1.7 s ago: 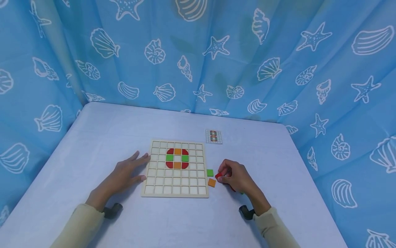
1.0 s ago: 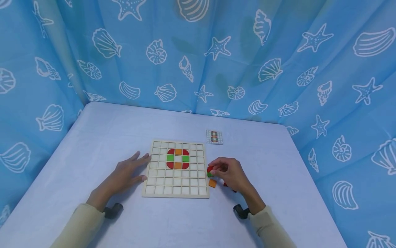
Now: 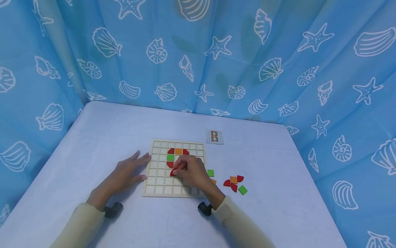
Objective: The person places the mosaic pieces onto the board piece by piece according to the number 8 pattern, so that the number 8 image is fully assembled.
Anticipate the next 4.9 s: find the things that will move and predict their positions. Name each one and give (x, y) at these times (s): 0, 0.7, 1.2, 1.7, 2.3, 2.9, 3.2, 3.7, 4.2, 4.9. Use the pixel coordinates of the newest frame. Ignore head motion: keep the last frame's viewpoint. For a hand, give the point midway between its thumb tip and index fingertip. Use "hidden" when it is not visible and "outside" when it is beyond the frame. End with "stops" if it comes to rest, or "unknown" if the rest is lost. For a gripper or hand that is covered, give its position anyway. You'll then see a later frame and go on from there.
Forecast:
orange square tile: (214, 182) (214, 182) (213, 182) (212, 182) (212, 181) (188, 174) (179, 173) stops
right hand: (178, 168) (176, 170) (197, 169) (215, 178) (213, 177) (191, 169) (183, 169) (181, 169) (196, 164) (236, 170)

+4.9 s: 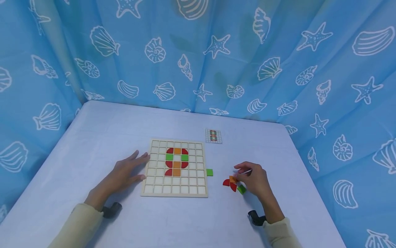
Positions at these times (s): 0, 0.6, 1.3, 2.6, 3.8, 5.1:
red quarter-circle tile: (238, 178) (239, 178) (222, 168) (184, 172) stops
green square tile: (210, 172) (210, 172) (210, 172) (210, 172) (210, 172) (186, 174)
right hand: (235, 169) (239, 175) (222, 166) (188, 169) (216, 165) (189, 170)

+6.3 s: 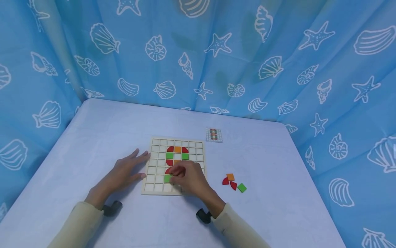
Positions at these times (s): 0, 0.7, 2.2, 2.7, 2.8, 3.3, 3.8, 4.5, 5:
green square tile: (242, 187) hidden (239, 187) (214, 184) (207, 182) (188, 179) stops
right hand: (174, 174) (213, 171) (241, 184) (218, 181) (212, 179) (192, 174) (189, 176) (213, 169) (227, 177)

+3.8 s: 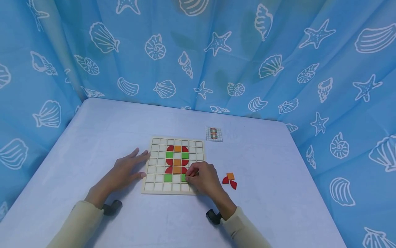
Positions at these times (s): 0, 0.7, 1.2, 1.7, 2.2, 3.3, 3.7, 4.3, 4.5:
red quarter-circle tile: (225, 180) (225, 180) (225, 180) (221, 180) (214, 174) (178, 179) (170, 183) (167, 186) (167, 187)
right hand: (188, 175) (213, 169) (227, 176) (224, 177) (216, 173) (180, 177) (174, 181) stops

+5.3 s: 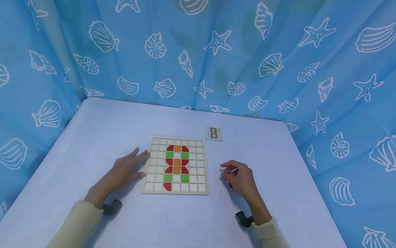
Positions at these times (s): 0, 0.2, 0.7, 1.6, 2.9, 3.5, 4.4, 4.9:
orange square tile: (230, 176) (230, 176) (229, 175) (199, 178) (176, 186) stops
red quarter-circle tile: (230, 185) (230, 185) (230, 185) (230, 185) (230, 185) (230, 185) (219, 180) (209, 173)
right hand: (223, 168) (231, 168) (232, 172) (202, 173) (192, 177) (233, 178) (221, 177) (210, 172)

